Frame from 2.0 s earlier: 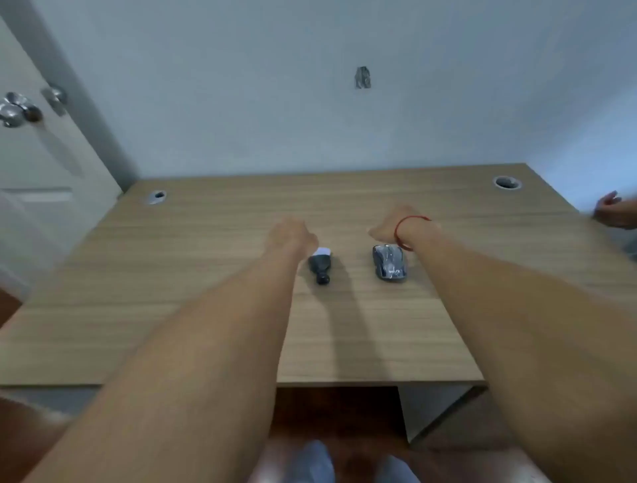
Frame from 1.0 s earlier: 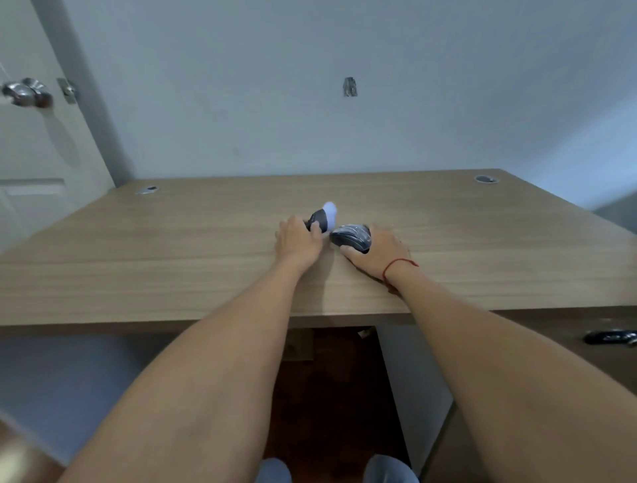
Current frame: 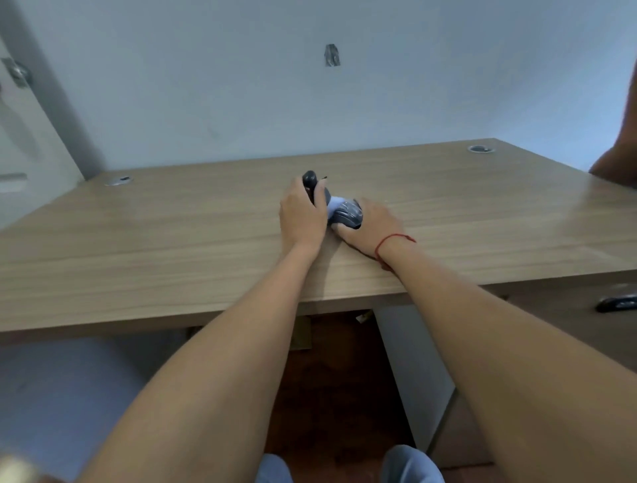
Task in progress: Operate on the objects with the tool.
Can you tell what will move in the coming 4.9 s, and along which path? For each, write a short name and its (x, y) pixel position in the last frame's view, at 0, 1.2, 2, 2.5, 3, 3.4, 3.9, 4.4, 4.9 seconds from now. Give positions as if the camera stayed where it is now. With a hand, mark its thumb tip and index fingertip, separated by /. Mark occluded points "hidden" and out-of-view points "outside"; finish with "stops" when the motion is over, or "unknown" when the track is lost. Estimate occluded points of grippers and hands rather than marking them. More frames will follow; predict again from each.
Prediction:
black-handled brush with white bristles: (322, 197) (325, 198) (329, 193) (330, 199) (309, 203) (306, 202) (308, 203) (314, 200) (320, 196)
left hand: (318, 178)/(307, 186) (324, 181)/(313, 196) (327, 181)/(316, 193) (328, 184)/(316, 196) (307, 185)/(296, 194) (307, 187)/(296, 195) (307, 186)/(296, 197) (312, 183)/(303, 198) (316, 181)/(309, 197)
right hand: (334, 226)/(347, 220) (331, 225)/(351, 218) (336, 226)/(352, 220) (336, 226)/(353, 221) (327, 225)/(346, 214) (330, 229)/(355, 208) (341, 226)/(350, 221) (331, 227)/(358, 212) (329, 226)/(347, 219)

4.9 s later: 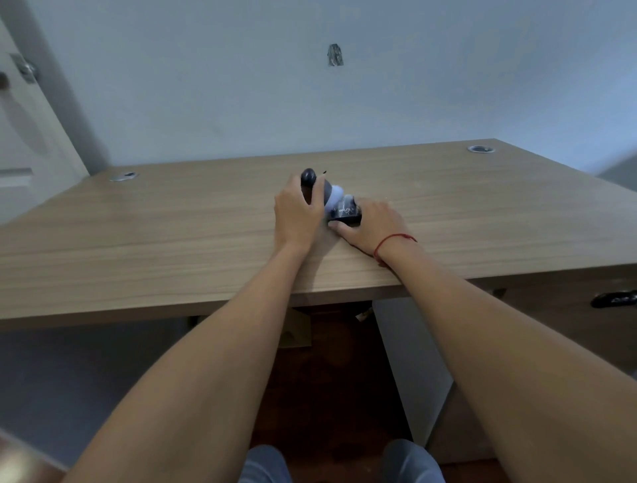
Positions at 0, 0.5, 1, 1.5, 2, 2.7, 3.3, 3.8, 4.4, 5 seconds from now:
black-handled brush with white bristles: (322, 190) (315, 202) (322, 195) (320, 205) (314, 203) (310, 186) (303, 197) (299, 193) (315, 191) (319, 198)
left hand: (318, 177)/(311, 192) (316, 186)/(308, 197) (319, 180)/(311, 199) (316, 180)/(310, 201) (314, 184)/(306, 201) (307, 171)/(300, 184) (305, 184)/(295, 193) (296, 180)/(289, 188) (313, 175)/(305, 186) (321, 183)/(311, 196)
right hand: (330, 221)/(348, 215) (332, 213)/(353, 216) (336, 216)/(353, 224) (337, 216)/(354, 224) (336, 217)/(347, 222) (322, 227)/(344, 213) (336, 220)/(354, 194) (338, 222)/(349, 184) (332, 211)/(362, 207) (329, 216)/(345, 208)

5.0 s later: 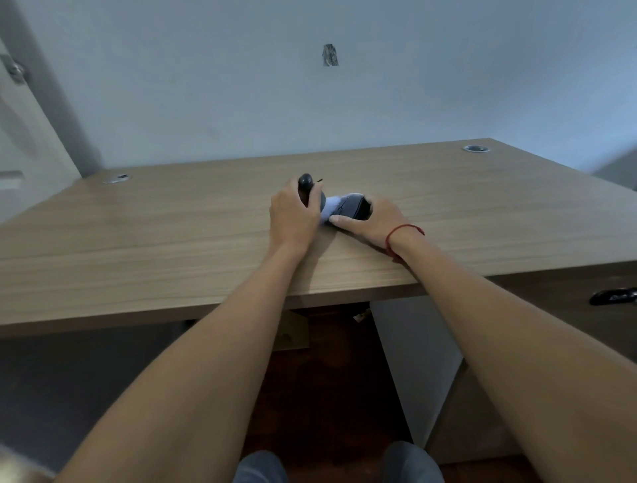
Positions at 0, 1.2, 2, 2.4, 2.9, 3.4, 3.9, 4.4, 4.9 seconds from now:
black-handled brush with white bristles: (317, 198) (322, 188) (316, 192) (312, 194) (311, 201) (314, 206) (320, 194) (319, 181) (311, 183)
dark gray computer mouse: (351, 209) (344, 211) (339, 216) (338, 215) (345, 214) (349, 210) (347, 213) (341, 213) (340, 214)
left hand: (318, 183)/(309, 196) (323, 180)/(315, 180) (315, 180)/(308, 194) (313, 175)/(303, 186) (307, 178)/(301, 191) (313, 186)/(306, 209) (321, 178)/(313, 192) (324, 165)/(310, 181) (313, 167)/(305, 176)
right hand: (327, 217)/(342, 208) (328, 223)/(343, 207) (330, 226)/(343, 197) (332, 224)/(344, 196) (336, 227)/(343, 202) (332, 223)/(344, 204) (323, 229)/(345, 199) stops

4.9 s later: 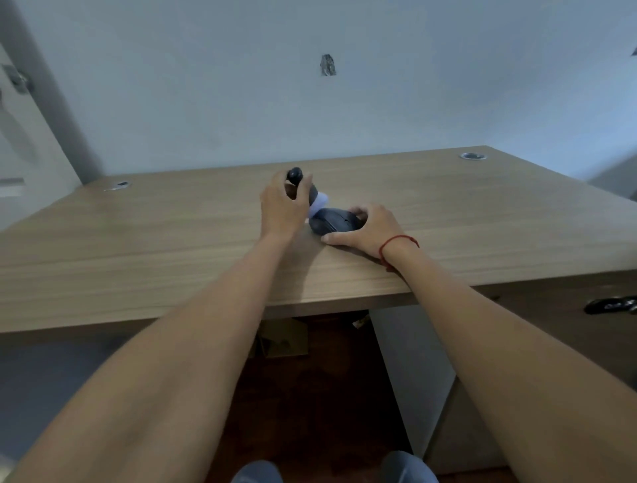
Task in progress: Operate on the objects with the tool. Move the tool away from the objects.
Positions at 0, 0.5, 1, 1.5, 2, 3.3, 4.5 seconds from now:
black-handled brush with white bristles: (307, 192) (298, 207) (301, 203) (311, 207) (331, 200) (341, 203) (283, 213)
dark gray computer mouse: (335, 222) (335, 221) (340, 223) (345, 221) (351, 222) (348, 230) (344, 218)
left hand: (308, 176)/(301, 185) (304, 192)/(294, 196) (301, 187)/(294, 194) (314, 193)/(307, 203) (329, 180)/(320, 189) (352, 197)/(351, 194) (288, 219)/(290, 215)
right hand: (323, 238)/(344, 214) (326, 237)/(344, 211) (359, 227)/(341, 208) (318, 227)/(343, 216) (337, 231)/(355, 199) (337, 239)/(362, 195) (334, 226)/(341, 202)

